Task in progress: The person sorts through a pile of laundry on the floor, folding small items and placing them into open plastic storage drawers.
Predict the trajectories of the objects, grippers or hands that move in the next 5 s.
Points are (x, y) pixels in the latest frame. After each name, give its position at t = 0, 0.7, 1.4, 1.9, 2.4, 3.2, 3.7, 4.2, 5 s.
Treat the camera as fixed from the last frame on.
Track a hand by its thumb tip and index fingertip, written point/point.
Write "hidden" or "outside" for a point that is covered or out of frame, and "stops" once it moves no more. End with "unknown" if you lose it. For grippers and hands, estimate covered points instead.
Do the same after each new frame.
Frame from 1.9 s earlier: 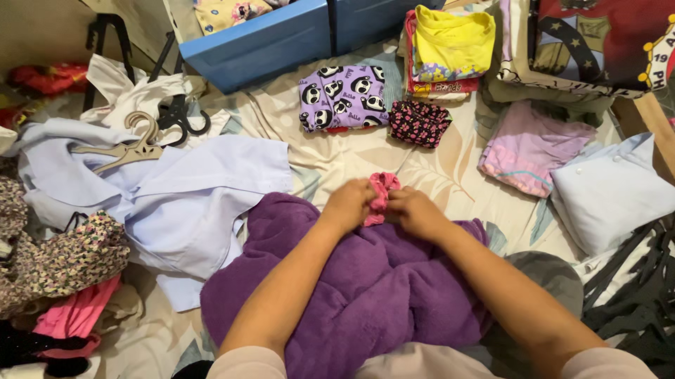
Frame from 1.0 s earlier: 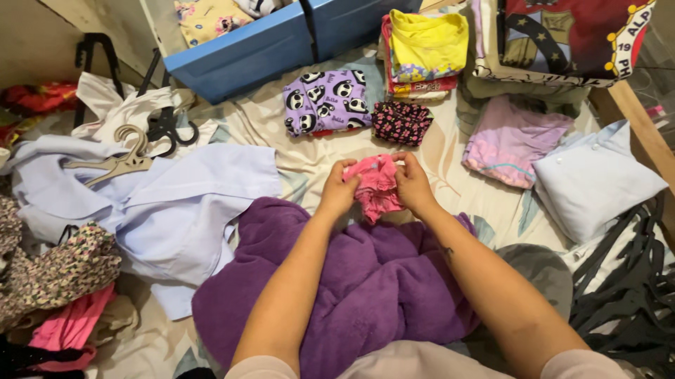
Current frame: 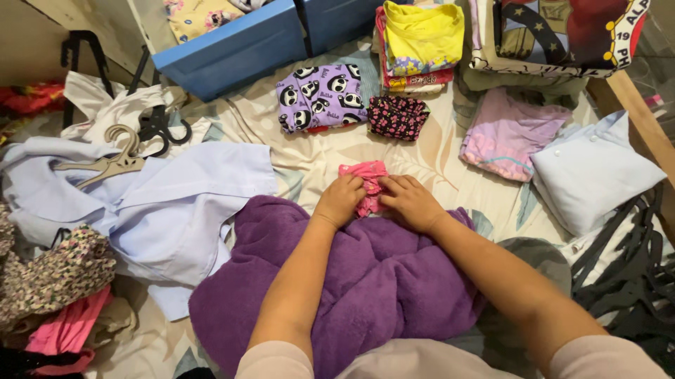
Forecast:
small pink garment: (366, 183) (367, 172) (363, 170) (366, 169) (364, 172) (376, 219) (370, 236) (369, 201) (387, 218)
left hand: (360, 197)/(363, 194) (356, 172)/(353, 176) (362, 178)/(361, 171) (359, 162)/(356, 157) (355, 180)/(355, 163) (359, 230)/(370, 190) (357, 244)/(363, 198) (353, 201)/(350, 162) (388, 223)/(368, 197)
right hand: (386, 213)/(383, 198) (372, 197)/(378, 180) (370, 170)/(373, 163) (374, 171)/(374, 163) (375, 179)/(376, 172) (395, 213)/(378, 195) (392, 227)/(374, 203) (396, 190)/(374, 161) (406, 209)/(392, 168)

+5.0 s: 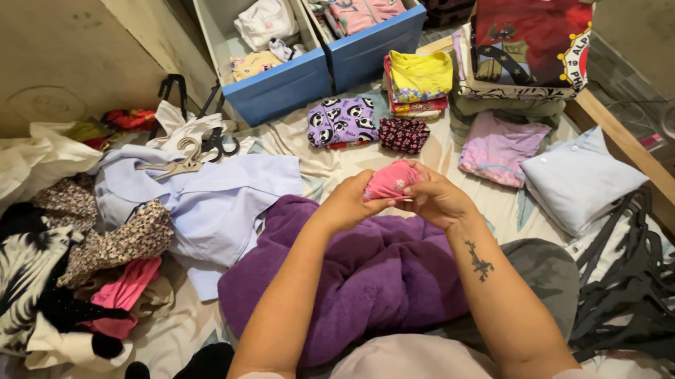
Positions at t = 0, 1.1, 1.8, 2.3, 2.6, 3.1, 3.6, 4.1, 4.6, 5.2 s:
small pink garment: (390, 182) (384, 195) (401, 149) (406, 150) (399, 128) (409, 111) stops
beige floral print dress: (110, 237) (110, 237) (110, 237) (110, 237) (110, 237) (69, 254) (76, 257) (166, 193) (339, 171) (397, 165)
left hand: (392, 204)/(377, 186) (378, 194)/(380, 186) (394, 135)/(398, 127) (391, 136)/(391, 137) (372, 145)/(370, 127) (155, 244)/(112, 222) (109, 261)/(85, 258) (251, 212)/(204, 183) (311, 201)/(261, 149) (329, 186)/(331, 154)
right hand: (406, 189)/(396, 163) (405, 176)/(401, 180) (417, 132)/(422, 134) (421, 136)/(423, 140) (397, 122)/(407, 114) (205, 221)/(203, 206) (188, 270)/(176, 237) (272, 152)/(255, 142) (405, 89)/(377, 67) (470, 64)/(447, 65)

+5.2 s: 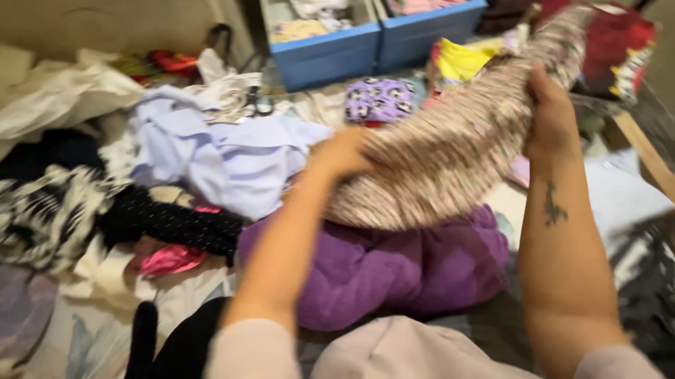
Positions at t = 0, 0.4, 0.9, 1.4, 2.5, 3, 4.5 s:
beige floral print dress: (443, 158) (368, 84) (388, 194) (383, 183) (363, 203) (351, 214) (412, 220)
left hand: (373, 168)/(380, 138) (258, 9)/outside (319, 218)/(313, 194) (340, 165)/(338, 130) unknown

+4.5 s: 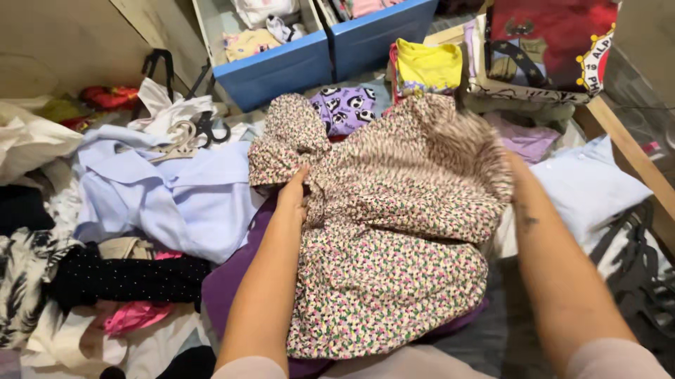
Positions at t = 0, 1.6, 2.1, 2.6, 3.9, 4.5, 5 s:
beige floral print dress: (385, 221) (354, 56) (369, 177) (379, 198) (383, 197) (379, 199) (382, 204)
left hand: (303, 164)/(309, 172) (220, 62)/(221, 71) (286, 189)/(293, 188) (276, 233)/(225, 221) (301, 214)/(287, 200) (282, 237)/(284, 207) (338, 171)/(344, 154)
right hand: (512, 140)/(482, 149) (562, 51)/(562, 24) (494, 177)/(492, 178) (494, 189)/(504, 155) (410, 176)/(402, 165) (443, 239)/(432, 240) (437, 157)/(443, 149)

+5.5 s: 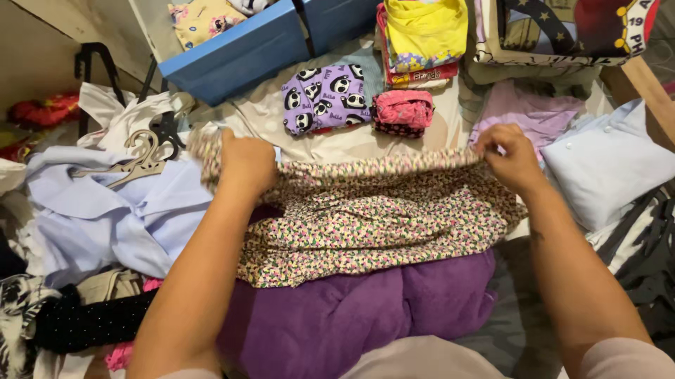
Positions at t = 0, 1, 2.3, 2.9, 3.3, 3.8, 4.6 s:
beige floral print dress: (374, 216) (385, 232) (376, 211) (379, 222) (374, 220) (337, 184) (312, 184)
left hand: (265, 173)/(262, 165) (270, 199)/(264, 184) (259, 211)/(270, 205) (360, 187)/(350, 167) (333, 208)/(320, 206) (272, 168)/(250, 133) (382, 176)/(385, 168)
right hand: (486, 155)/(480, 153) (303, 218)/(292, 183) (410, 146)/(411, 145) (416, 204)/(399, 176) (405, 227)/(407, 200) (363, 210)/(363, 181) (397, 183)/(402, 171)

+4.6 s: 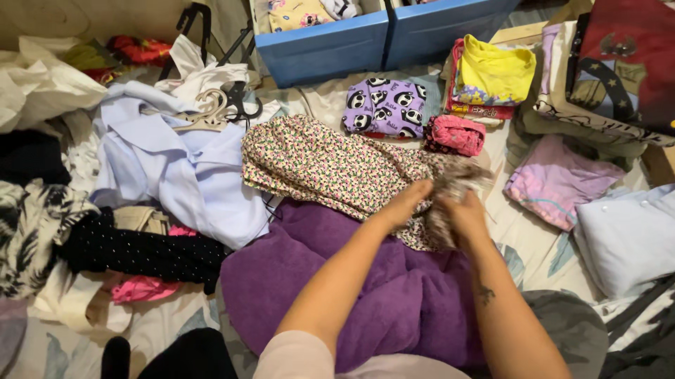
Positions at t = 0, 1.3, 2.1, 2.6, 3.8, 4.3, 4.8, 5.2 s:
beige floral print dress: (359, 177) (387, 176) (329, 150) (328, 142) (430, 197) (424, 200) (439, 199) outside
left hand: (429, 187)/(430, 181) (424, 202)/(422, 174) (295, 153)/(324, 140) (310, 156)/(275, 161) (395, 201)/(382, 194) (382, 192)/(371, 194) (416, 188)/(407, 180) outside
right hand: (440, 198)/(445, 189) (444, 209)/(452, 197) (327, 169)/(327, 138) (322, 169)/(305, 138) (468, 209)/(474, 208) (464, 208)/(474, 208) (465, 207)/(483, 195) outside

